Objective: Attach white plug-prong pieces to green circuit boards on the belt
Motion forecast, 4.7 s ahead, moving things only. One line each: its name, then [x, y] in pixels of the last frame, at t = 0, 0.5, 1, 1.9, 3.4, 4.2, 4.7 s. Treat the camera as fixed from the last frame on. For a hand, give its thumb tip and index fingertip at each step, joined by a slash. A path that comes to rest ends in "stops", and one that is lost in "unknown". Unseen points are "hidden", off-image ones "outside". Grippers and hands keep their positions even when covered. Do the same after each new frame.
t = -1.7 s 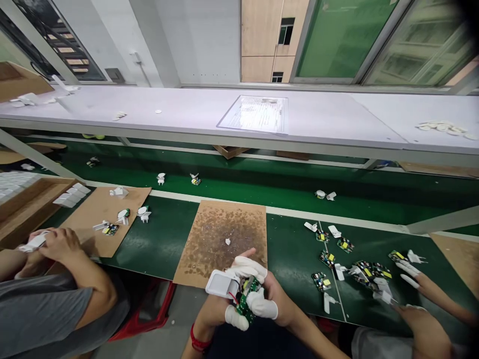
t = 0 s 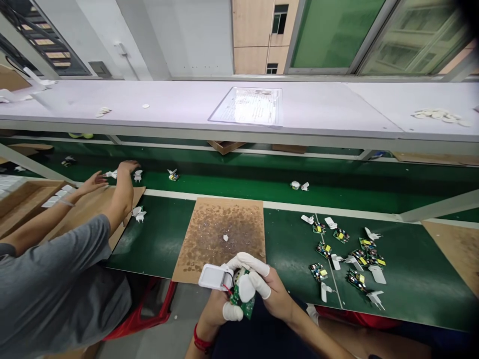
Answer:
green circuit board with white plug: [234, 289] [235, 276] [221, 270] [216, 278] [239, 319] [242, 333] [247, 334]
small white putty pad: [225, 237] [225, 237] [225, 237] [232, 245] [240, 298] [250, 313] [257, 324]
left hand: [239, 318]/[257, 267] [234, 287]/[248, 256] [230, 276]/[228, 258] [219, 286]/[215, 262] outside/[241, 255] outside/[242, 259] outside/[248, 266]
right hand: [250, 277]/[236, 259] [246, 280]/[234, 247] [229, 266]/[228, 241] [223, 246]/[224, 243] [257, 312]/[233, 301] [260, 331]/[240, 323] [273, 358]/[249, 356]

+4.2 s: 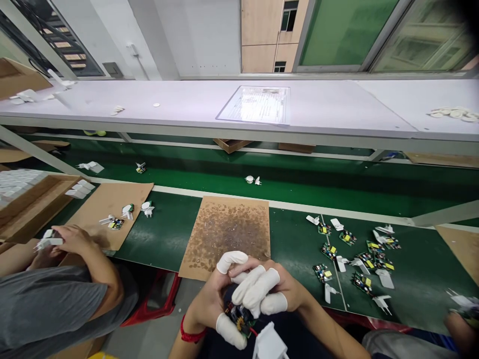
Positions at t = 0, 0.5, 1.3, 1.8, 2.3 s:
green circuit board with white plug: [245, 321] [251, 323] [254, 317] [251, 290] [258, 293]
small white putty pad: [257, 295] [262, 301] [258, 298] [253, 274] [259, 281]
left hand: outside/[246, 253] outside/[252, 260] outside/[248, 258] [264, 319]/[259, 255] [264, 311]/[264, 264]
right hand: [264, 320]/[245, 311] [276, 344]/[253, 342] [266, 296]/[242, 310] [260, 277]/[245, 263] [261, 281]/[252, 277]

